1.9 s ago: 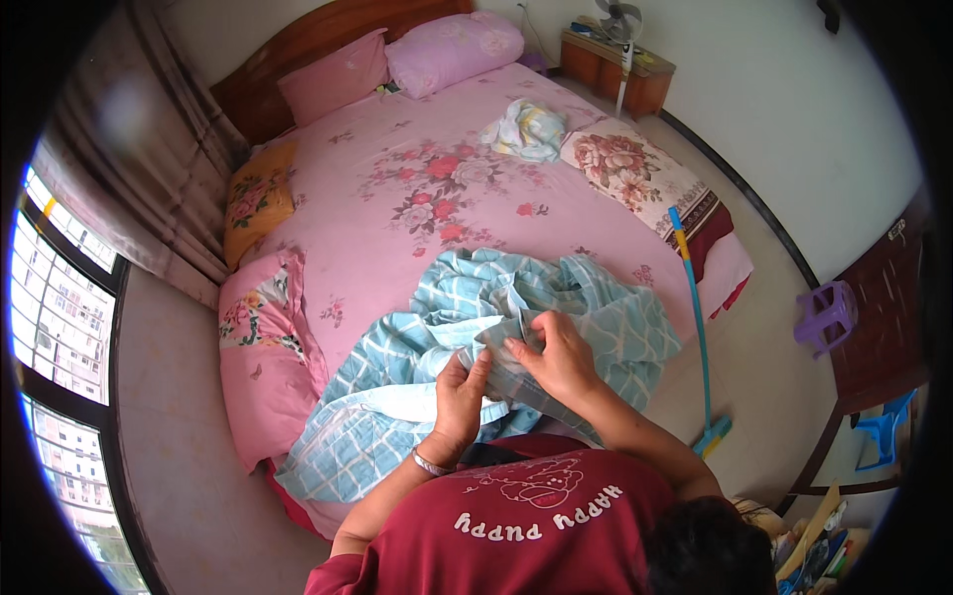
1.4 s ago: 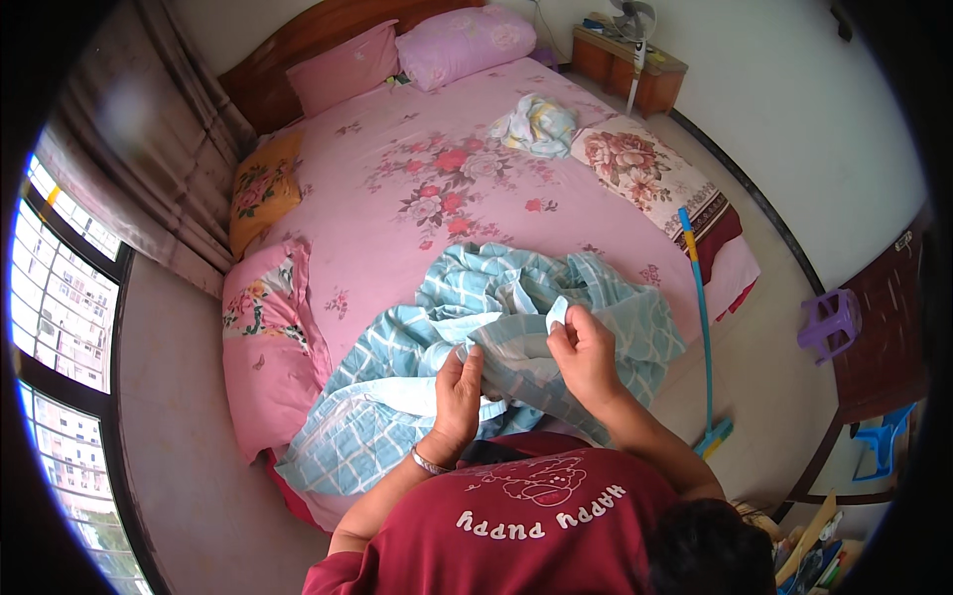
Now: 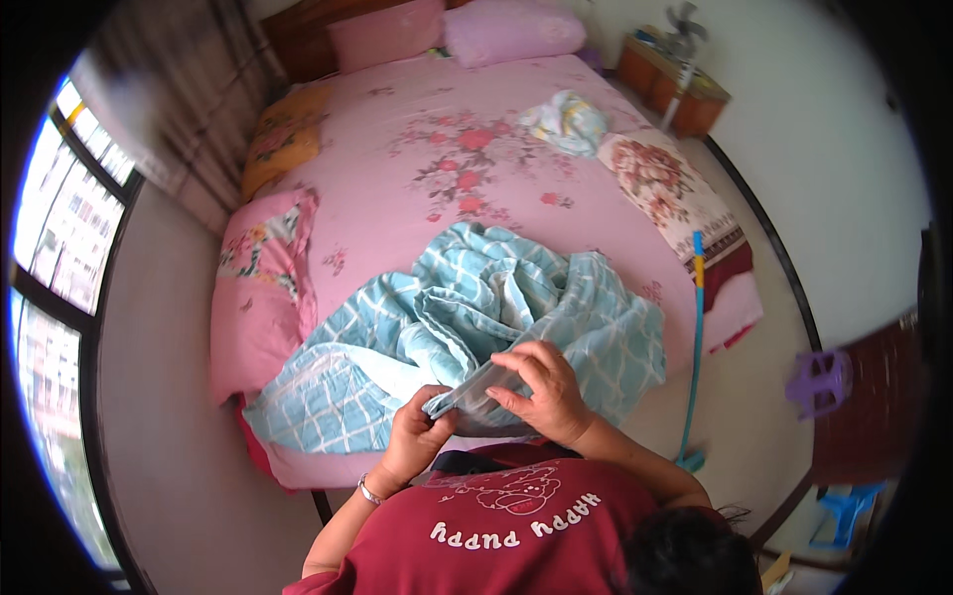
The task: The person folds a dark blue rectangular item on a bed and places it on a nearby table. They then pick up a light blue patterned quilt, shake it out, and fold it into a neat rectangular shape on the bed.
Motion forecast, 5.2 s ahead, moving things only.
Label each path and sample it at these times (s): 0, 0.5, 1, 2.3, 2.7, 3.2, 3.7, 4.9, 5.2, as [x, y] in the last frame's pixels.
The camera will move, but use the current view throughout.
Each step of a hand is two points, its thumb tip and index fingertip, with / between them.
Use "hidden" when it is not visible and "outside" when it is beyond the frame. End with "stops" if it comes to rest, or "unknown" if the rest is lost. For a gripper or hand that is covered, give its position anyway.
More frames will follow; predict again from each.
light blue checked quilt: [476, 330] [478, 369] [428, 471] [417, 485] [430, 486] [445, 456] [442, 430] [482, 508] [547, 516]
left hand: [452, 414]/[454, 399] [423, 524]/[425, 518] outside outside outside outside [433, 582]/[433, 574] [321, 465]/[330, 454] [192, 526]/[189, 520]
right hand: [493, 393]/[496, 361] [518, 472]/[499, 452] [525, 488]/[508, 481] [448, 412]/[440, 388] [575, 300]/[578, 289] [589, 389]/[585, 365] [624, 448]/[614, 444] [618, 445]/[613, 423] [811, 344]/[815, 341]

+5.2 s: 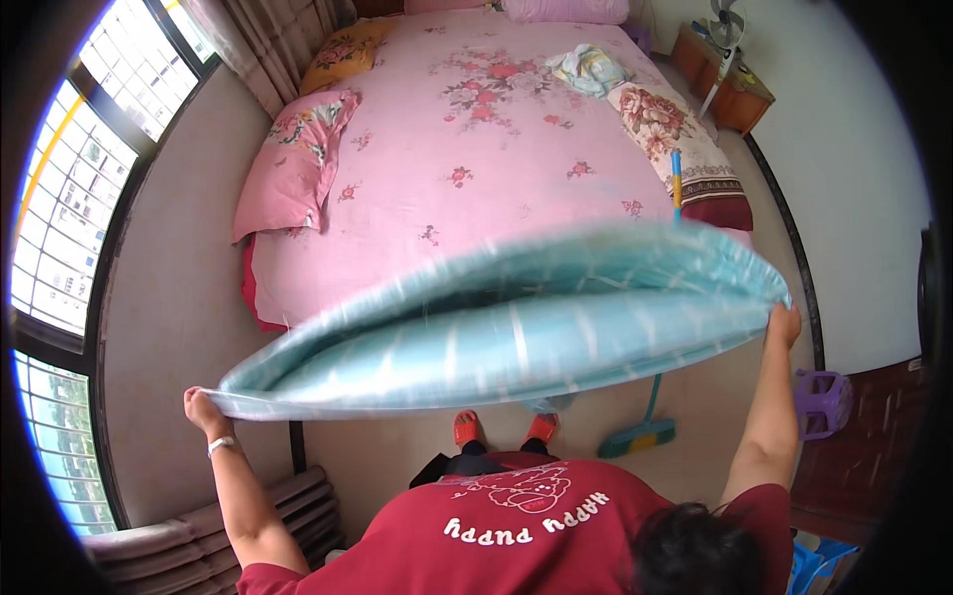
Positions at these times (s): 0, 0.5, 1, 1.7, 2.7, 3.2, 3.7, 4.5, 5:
light blue checked quilt: [506, 327] [461, 395] [448, 401] [500, 392] [468, 429] [157, 192] [428, 200] [476, 248] outside
left hand: [181, 366]/[179, 359] [160, 375]/[153, 362] [284, 358]/[290, 348] [373, 459]/[355, 405] [350, 535]/[341, 526] [55, 353]/[45, 336] [280, 355]/[257, 335] [352, 352]/[350, 349] [188, 24]/[173, 7]
right hand: [778, 274]/[784, 277] [775, 344]/[774, 336] [599, 391]/[600, 374] [677, 342]/[676, 343] [643, 500]/[643, 493] unknown

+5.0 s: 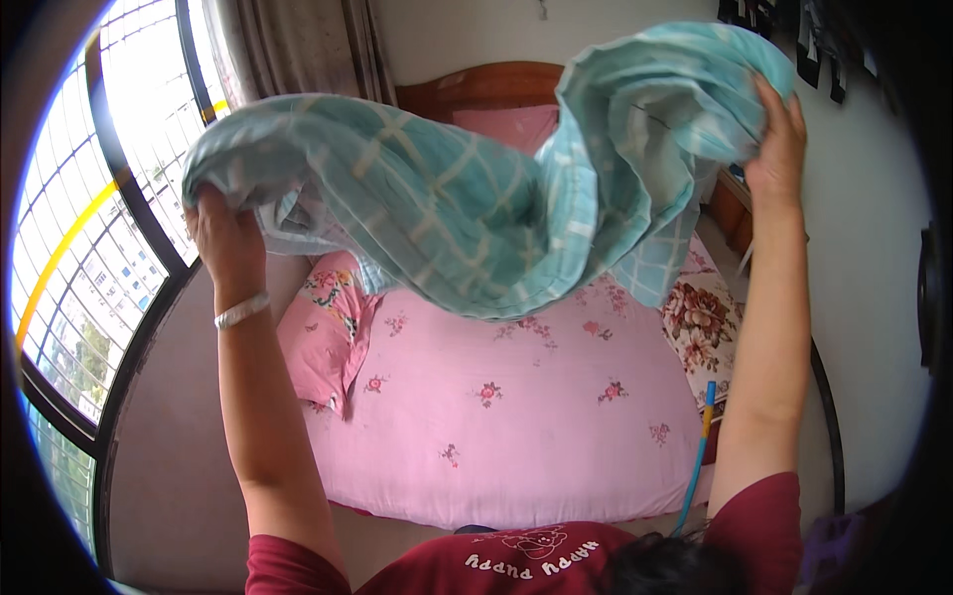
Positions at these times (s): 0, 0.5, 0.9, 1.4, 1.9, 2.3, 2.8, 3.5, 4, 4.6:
light blue checked quilt: [491, 216] [509, 347] [508, 387] [515, 415] [515, 415] [515, 415] [515, 415] [515, 415] [532, 359] [538, 356]
left hand: [235, 205]/[219, 177] [324, 444]/[331, 438] [457, 461]/[468, 445] [437, 460]/[422, 441] [398, 454]/[381, 439] [447, 434]/[438, 415] [488, 391]/[480, 373] [493, 351]/[478, 339] stops
right hand: [761, 85]/[757, 77] [735, 429]/[740, 425] [547, 452]/[548, 437] [617, 454]/[633, 438] [596, 414]/[609, 396] [498, 448]/[500, 428] [587, 439]/[600, 423] [593, 369]/[593, 361] [613, 278]/[606, 268] [662, 285]/[666, 290]

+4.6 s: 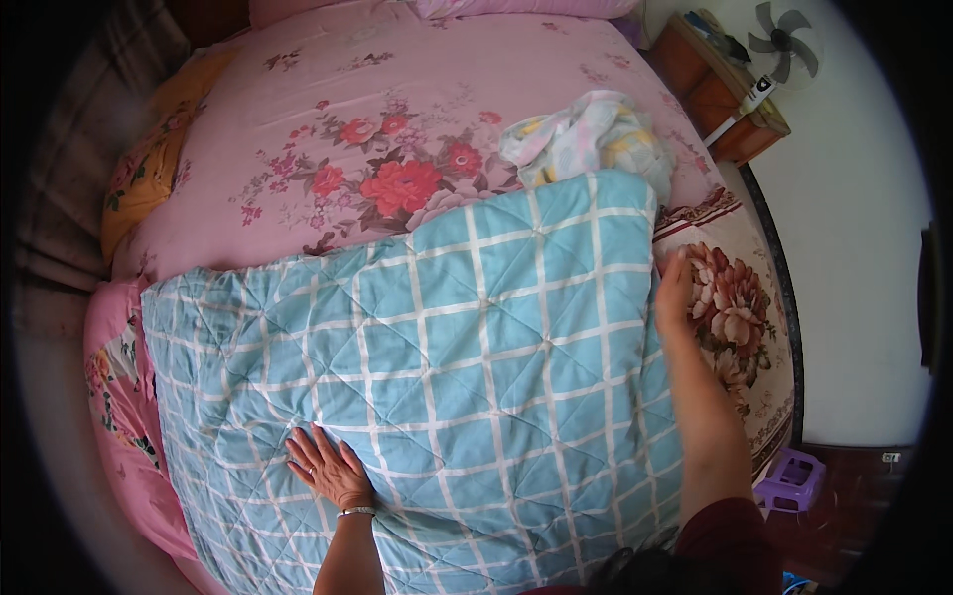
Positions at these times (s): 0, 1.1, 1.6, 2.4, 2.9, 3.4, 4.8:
light blue checked quilt: [424, 387] [393, 393] [393, 393] [393, 393] [393, 393] [393, 393] [348, 398]
left hand: [338, 444]/[307, 427] [356, 443]/[323, 424] [231, 334]/[216, 305] [250, 352]/[225, 321] [276, 356]/[253, 327] [265, 348]/[245, 319] [164, 325]/[147, 320]
right hand: [664, 246]/[664, 246] [494, 310]/[514, 269] [387, 363]/[406, 327] [388, 368]/[405, 333] [504, 251]/[516, 216] [561, 372]/[581, 338] [355, 400]/[360, 366]

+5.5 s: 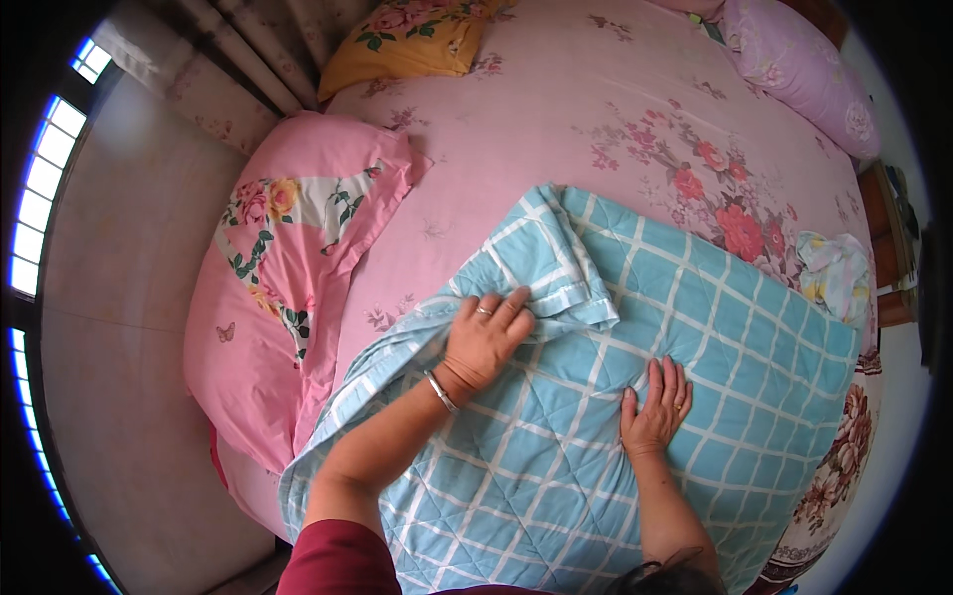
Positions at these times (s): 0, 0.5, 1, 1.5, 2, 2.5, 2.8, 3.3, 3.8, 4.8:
light blue checked quilt: [581, 394] [547, 388] stops
left hand: [504, 320]/[511, 309] [508, 430]/[502, 390] [488, 398]/[482, 362] [556, 564]/[567, 540] [501, 588]/[497, 568] [361, 557]/[336, 543] [392, 539]/[374, 517] [485, 574]/[492, 555] [467, 564]/[464, 540] outside/[555, 586]
right hand: [629, 391]/[655, 363] [628, 386]/[655, 358] [566, 500]/[581, 472] [629, 564]/[649, 548] outside outside/[667, 594] [538, 584]/[541, 568] outside/[534, 580] outside/[602, 585] outside

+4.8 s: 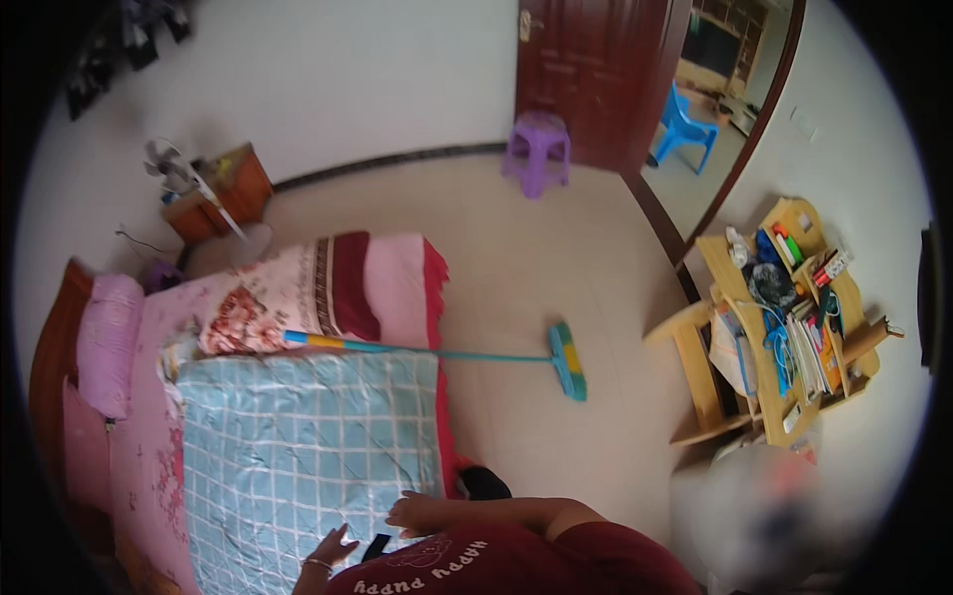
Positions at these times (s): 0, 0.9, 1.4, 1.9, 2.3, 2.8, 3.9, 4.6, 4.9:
left hand: [359, 545]/[343, 522] [327, 426]/[310, 407] [291, 376]/[276, 367] [266, 424]/[247, 419] [266, 423]/[250, 418] [274, 422]/[259, 418] [272, 417]/[255, 411] [362, 532]/[343, 532] outside
right hand: [408, 538]/[390, 522] [341, 420]/[328, 400] [420, 399]/[414, 373] [372, 402]/[362, 381] [273, 412]/[258, 400] [213, 392]/[202, 381] [267, 399]/[254, 387] [406, 403]/[389, 386] [447, 415]/[445, 391]

